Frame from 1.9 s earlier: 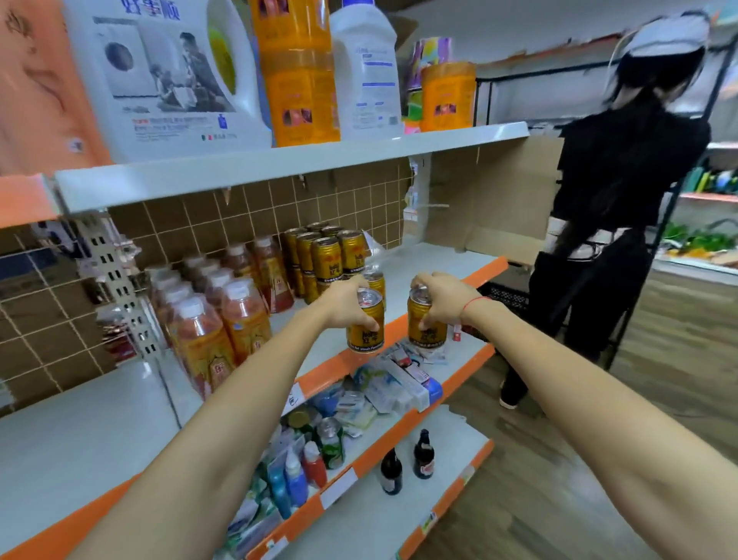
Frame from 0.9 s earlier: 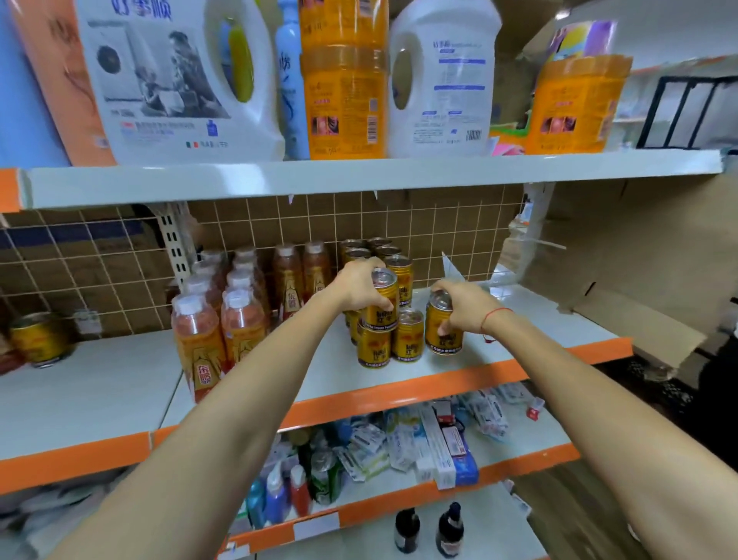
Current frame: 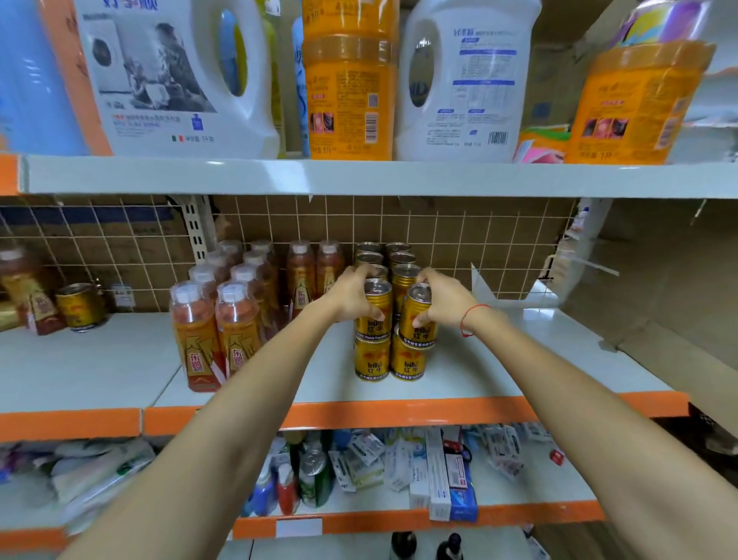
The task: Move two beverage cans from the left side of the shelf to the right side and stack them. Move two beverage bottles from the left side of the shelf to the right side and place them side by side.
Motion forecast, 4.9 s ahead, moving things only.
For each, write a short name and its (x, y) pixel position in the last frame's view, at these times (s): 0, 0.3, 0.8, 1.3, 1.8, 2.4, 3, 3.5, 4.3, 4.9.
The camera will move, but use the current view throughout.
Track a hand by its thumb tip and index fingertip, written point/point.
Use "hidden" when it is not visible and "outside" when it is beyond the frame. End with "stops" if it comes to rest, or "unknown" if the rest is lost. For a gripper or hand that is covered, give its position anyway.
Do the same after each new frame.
left hand: (383, 316)/(374, 269) (383, 322)/(363, 272) (390, 343)/(365, 309) (389, 337)/(372, 313) (387, 337)/(369, 312) (388, 337)/(367, 314) (387, 338)/(369, 314) (388, 341)/(369, 319) (303, 372)/(263, 341) outside
right hand: (410, 325)/(415, 282) (406, 320)/(407, 279) (401, 342)/(424, 290) (396, 338)/(418, 314) (399, 338)/(417, 317) (397, 337)/(416, 318) (398, 337)/(417, 315) (398, 340)/(417, 318) (375, 375)/(403, 339) (32, 486)/(61, 415)

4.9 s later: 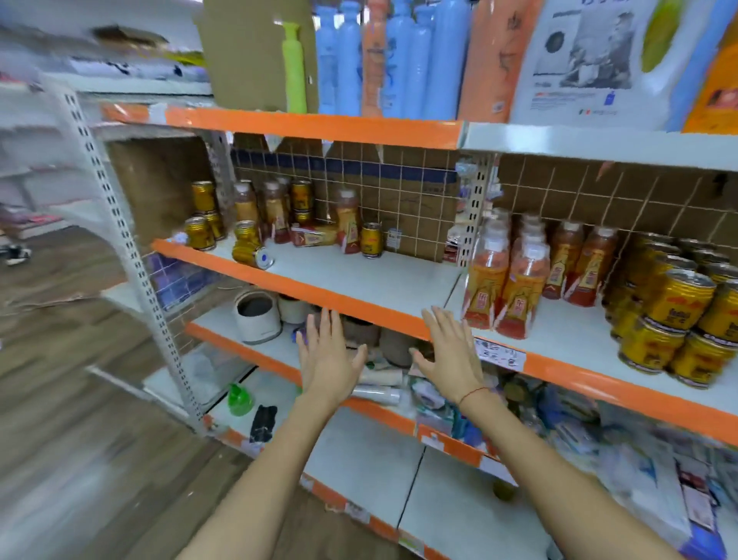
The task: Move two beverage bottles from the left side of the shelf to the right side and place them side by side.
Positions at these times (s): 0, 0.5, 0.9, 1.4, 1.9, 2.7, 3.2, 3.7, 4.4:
left hand: (363, 338)/(330, 304) (273, 317)/(248, 290) (243, 280)/(223, 261) (282, 262)/(268, 243) (292, 252)/(288, 232) (304, 244)/(299, 224) (305, 243)/(304, 219) (317, 241)/(322, 217) (285, 202)/(274, 178)
right hand: (411, 342)/(425, 304) (334, 313)/(339, 280) (314, 282)/(319, 256) (333, 274)/(340, 253) (341, 265)/(354, 244) (360, 259)/(373, 240) (348, 250)/(359, 239) (335, 229)/(351, 216) (337, 213)/(354, 212)

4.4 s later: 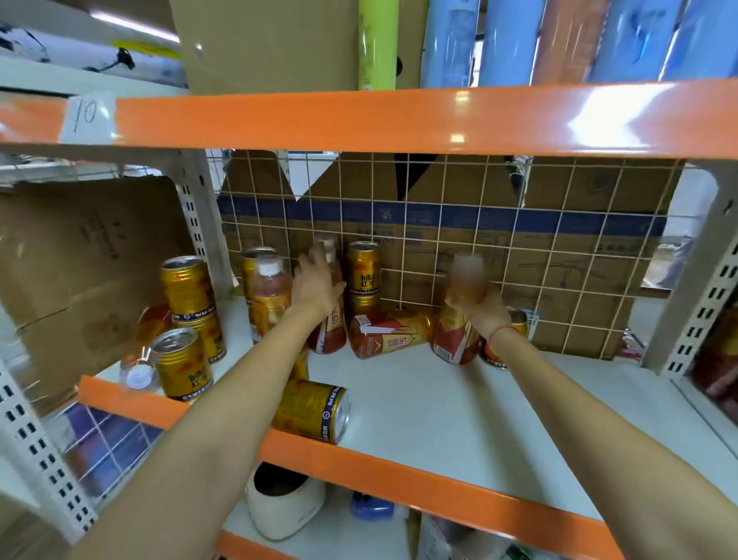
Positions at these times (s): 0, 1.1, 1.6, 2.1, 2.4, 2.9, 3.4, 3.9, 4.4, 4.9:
orange drink bottle with white cap: (460, 311) (472, 341) (489, 358) (490, 362) (493, 363) (503, 371) (640, 402) outside outside outside
orange drink bottle with white cap: (326, 303) (361, 337) (402, 350) (399, 347) (399, 347) (399, 354) (471, 384) outside outside outside
left hand: (341, 283)/(317, 241) (375, 326)/(369, 270) (419, 338)/(416, 280) (430, 374)/(382, 317) (431, 364)/(381, 314) (428, 366)/(383, 304) (514, 409)/(457, 321) outside/(736, 443) outside outside
right hand: (446, 299)/(467, 291) (458, 334)/(480, 295) (475, 346)/(508, 307) (470, 373)/(513, 329) (465, 375)/(521, 335) (483, 369)/(530, 324) (619, 406)/(694, 357) outside unknown

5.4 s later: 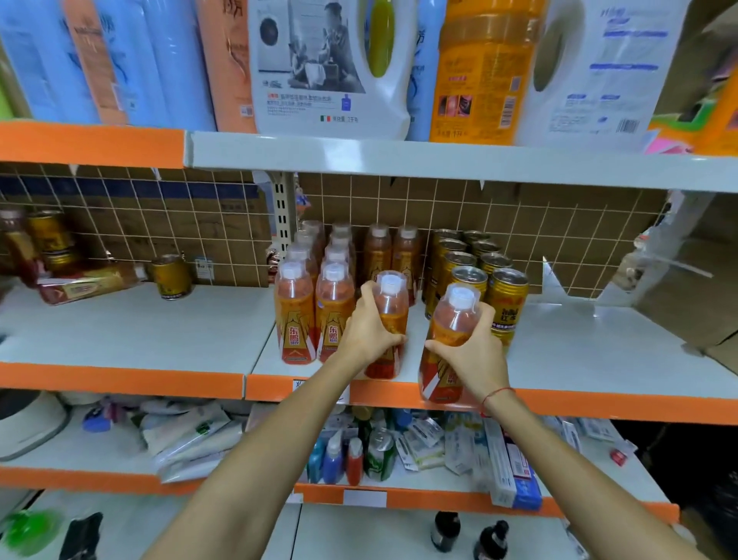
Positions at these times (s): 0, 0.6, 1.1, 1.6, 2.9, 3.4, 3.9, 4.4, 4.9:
orange drink bottle with white cap: (450, 344) (443, 338) (424, 330) (417, 327) stops
orange drink bottle with white cap: (386, 326) (386, 323) (377, 308) (377, 311) (373, 280) stops
left hand: (409, 338)/(378, 282) (390, 327)/(401, 268) (382, 304)/(393, 254) (380, 306)/(394, 256) (372, 274)/(387, 233) stops
right hand: (426, 344)/(468, 308) (419, 335)/(462, 298) (436, 383)/(439, 390) (400, 320)/(425, 254) (409, 326)/(409, 269) stops

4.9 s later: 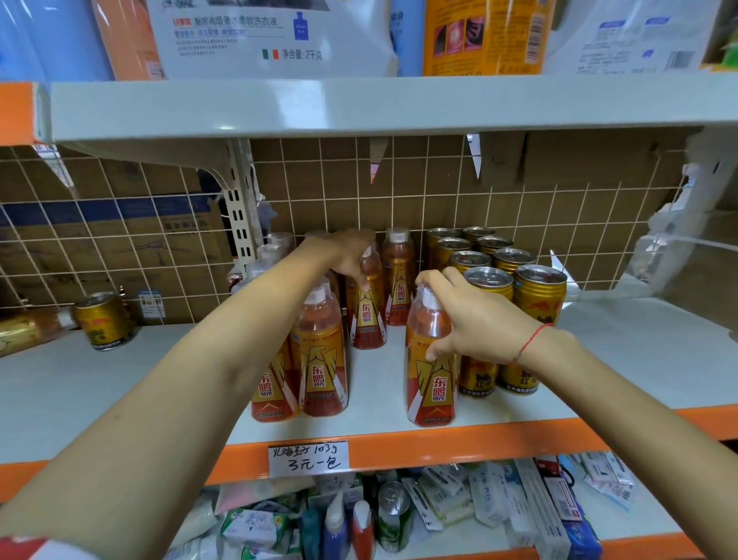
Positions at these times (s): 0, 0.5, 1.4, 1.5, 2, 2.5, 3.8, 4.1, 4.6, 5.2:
orange drink bottle with white cap: (430, 356) (430, 355) (414, 317) (412, 313) (405, 299) (403, 296) (400, 289) stops
left hand: (366, 287)/(374, 237) (367, 289)/(374, 236) (346, 254)/(334, 250) (344, 253)/(334, 251) (342, 254)/(329, 246) (342, 255)/(328, 245) (332, 258)/(318, 242) (297, 286)/(276, 258) (96, 405)/(84, 339) outside
right hand: (420, 353)/(412, 274) (422, 353)/(410, 274) (417, 306)/(402, 239) (415, 300)/(400, 239) (406, 291)/(390, 237) (402, 284)/(390, 242) (386, 277)/(388, 229) (359, 302)/(361, 250) (212, 388)/(224, 319) outside

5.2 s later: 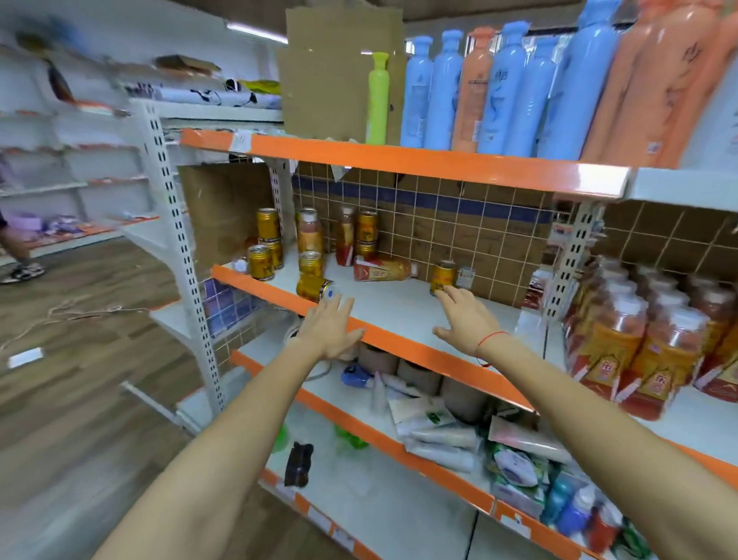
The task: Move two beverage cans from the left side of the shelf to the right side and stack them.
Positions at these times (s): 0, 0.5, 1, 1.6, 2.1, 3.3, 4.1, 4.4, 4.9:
gold Red Bull can: (310, 264) (310, 264) (310, 264) (310, 264) (320, 266) (358, 278) (357, 278) (360, 279) (364, 278)
gold Red Bull can: (444, 277) (444, 277) (444, 277) (444, 277) (445, 276) (448, 288) (405, 296) stops
left hand: (363, 325)/(350, 294) (305, 288)/(289, 264) (315, 265)/(304, 247) (326, 267)/(321, 247) (330, 266)/(322, 254) (367, 277)/(373, 263) (365, 277)/(374, 264) (373, 283)/(363, 253) (376, 294)/(358, 278)
right hand: (430, 324)/(438, 289) (386, 295)/(388, 270) (397, 289)/(399, 265) (402, 291)/(411, 275) (409, 283)/(418, 269) (432, 272)/(441, 265) (389, 280)/(395, 270) (382, 298)/(419, 275) (386, 296)/(411, 284)

